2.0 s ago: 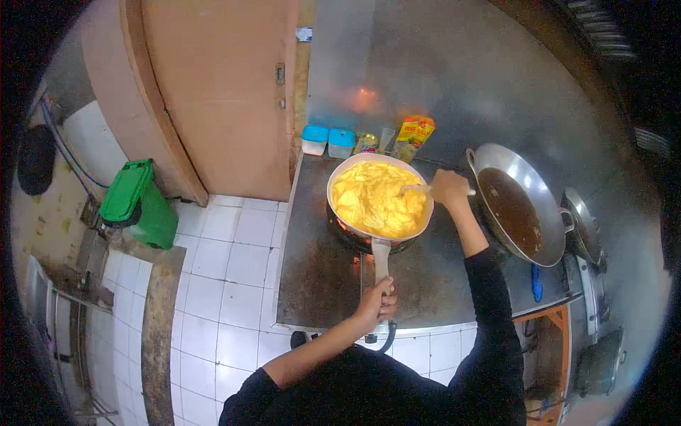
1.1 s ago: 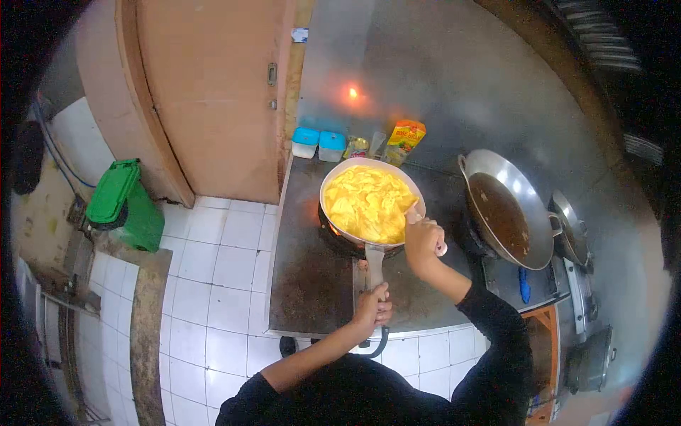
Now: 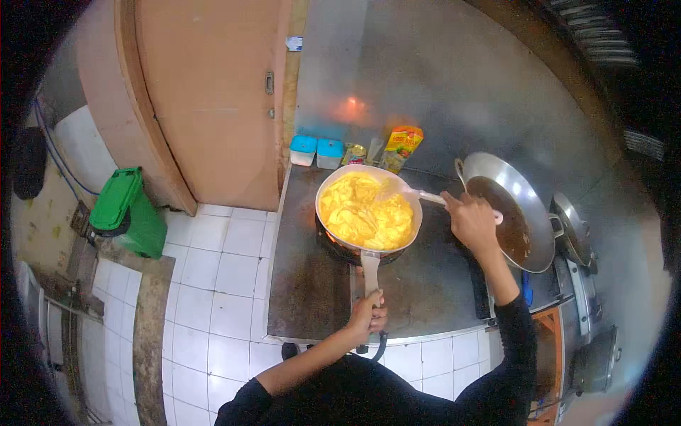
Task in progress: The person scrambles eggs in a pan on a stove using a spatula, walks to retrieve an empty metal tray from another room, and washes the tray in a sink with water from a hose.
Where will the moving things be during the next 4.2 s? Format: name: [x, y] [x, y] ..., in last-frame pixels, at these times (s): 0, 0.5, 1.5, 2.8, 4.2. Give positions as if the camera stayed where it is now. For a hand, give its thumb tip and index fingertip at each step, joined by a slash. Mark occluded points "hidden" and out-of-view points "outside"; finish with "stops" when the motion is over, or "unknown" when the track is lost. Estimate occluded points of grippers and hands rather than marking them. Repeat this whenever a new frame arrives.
pale pink spatula: [432, 198] [417, 201] [427, 192] [424, 197] [414, 207]
right hand: [456, 210]/[450, 197] [421, 204]/[424, 205] [447, 202]/[443, 192] [442, 199]/[447, 197] [435, 211]/[441, 211]

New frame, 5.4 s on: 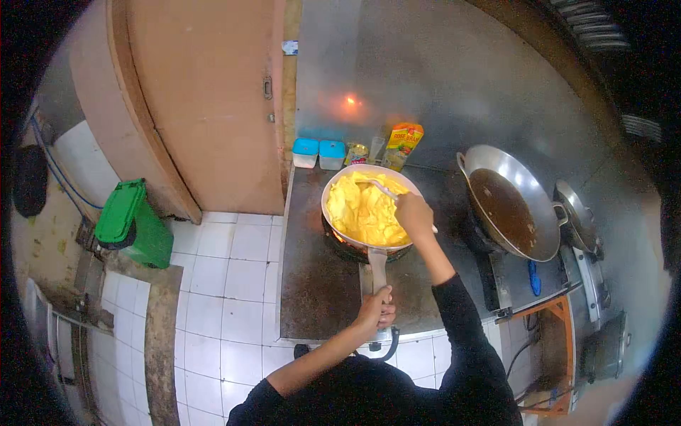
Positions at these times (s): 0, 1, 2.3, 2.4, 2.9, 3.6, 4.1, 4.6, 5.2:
pale pink spatula: [389, 194] [376, 227] [424, 233] [423, 228] [398, 202] [426, 228] [421, 205] [405, 213] [414, 194]
right hand: [401, 204]/[403, 204] [382, 240]/[384, 240] [434, 242]/[436, 240] [431, 238]/[432, 233] [407, 207]/[411, 207] [432, 234]/[433, 235] [431, 212]/[429, 204] [417, 215]/[420, 211] [421, 195]/[423, 195]

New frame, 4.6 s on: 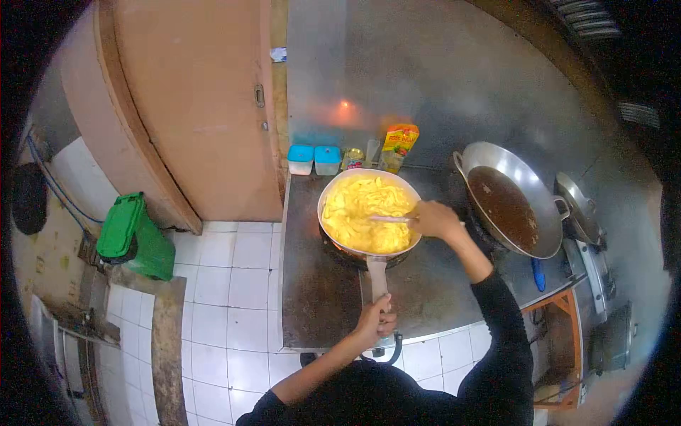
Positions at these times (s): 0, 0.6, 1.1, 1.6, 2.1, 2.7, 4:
pale pink spatula: [401, 219] [411, 198] [391, 201] [421, 218] [433, 201] [391, 198] [425, 241]
left hand: [389, 295]/[388, 308] [384, 295]/[385, 307] [369, 291]/[369, 304] [371, 294]/[369, 307] [385, 297]/[384, 309] [385, 297]/[383, 308] [380, 290]/[386, 308]
right hand: [414, 221]/[417, 216] [418, 198]/[420, 198] [409, 195]/[405, 195] [437, 221]/[439, 218] [445, 209]/[448, 209] [398, 197]/[400, 200] [443, 240]/[441, 241]

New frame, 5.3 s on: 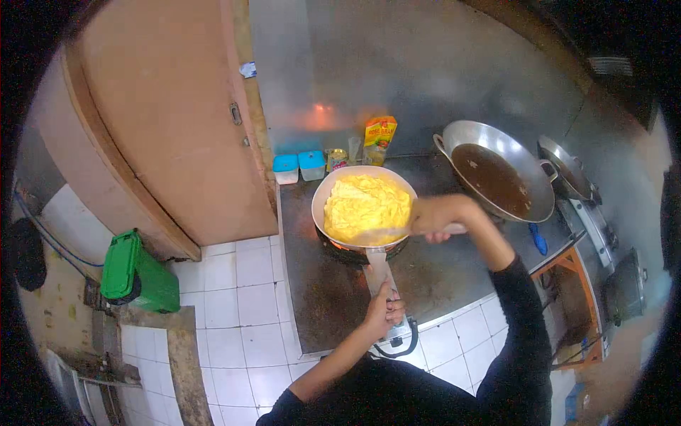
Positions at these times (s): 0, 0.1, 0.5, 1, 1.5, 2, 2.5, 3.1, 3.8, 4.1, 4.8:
pale pink spatula: [404, 231] [386, 243] [365, 212] [371, 205] [378, 229] [377, 201] [375, 215] [416, 208] [376, 221] [414, 206] [391, 202]
right hand: [413, 233]/[426, 237] [392, 246]/[402, 246] [373, 231]/[375, 226] [380, 216]/[382, 214] [393, 235]/[399, 242] [380, 220]/[382, 221] [393, 227]/[395, 227] [423, 216]/[433, 221] [391, 244]/[394, 231] [418, 221]/[419, 217] [404, 208]/[401, 203]

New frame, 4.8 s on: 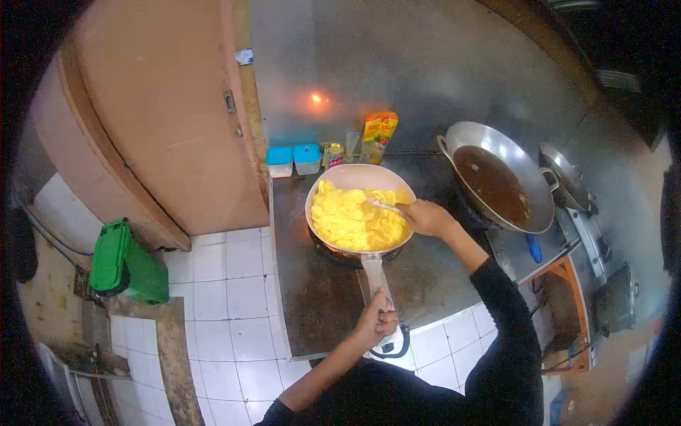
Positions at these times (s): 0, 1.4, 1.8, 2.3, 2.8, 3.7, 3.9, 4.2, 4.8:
pale pink spatula: [390, 208] [384, 205] [423, 221] [376, 229] [369, 229] [383, 208] [369, 215] [392, 225] [413, 225]
right hand: [404, 215]/[401, 209] [397, 218]/[398, 215] [444, 222]/[445, 224] [389, 246]/[390, 242] [384, 242]/[387, 241] [392, 228]/[394, 225] [377, 231]/[379, 229] [411, 233]/[415, 233] [423, 234]/[424, 231]

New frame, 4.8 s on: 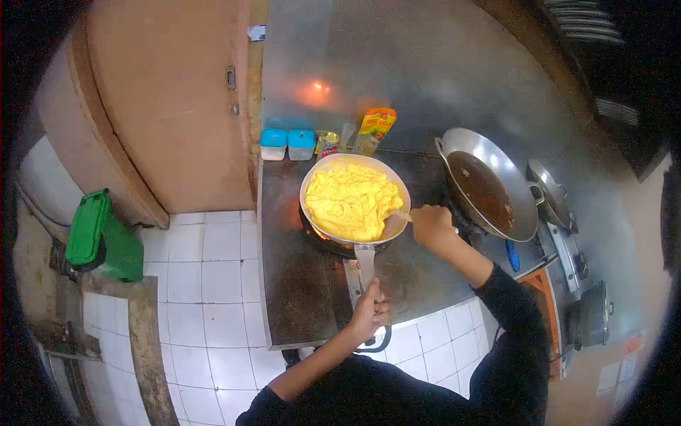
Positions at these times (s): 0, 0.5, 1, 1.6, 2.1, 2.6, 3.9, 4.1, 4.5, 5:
pale pink spatula: [411, 218] [401, 210] [422, 224] [412, 188] [418, 198] [423, 189] [397, 228] [393, 202] [425, 197] [390, 184]
right hand: [420, 228]/[421, 225] [418, 225]/[405, 207] [434, 232]/[430, 223] [423, 194]/[418, 187] [447, 201]/[433, 190] [434, 198]/[433, 197] [400, 236]/[399, 238] [401, 218]/[400, 215] [431, 206]/[430, 208] [394, 188]/[393, 188]

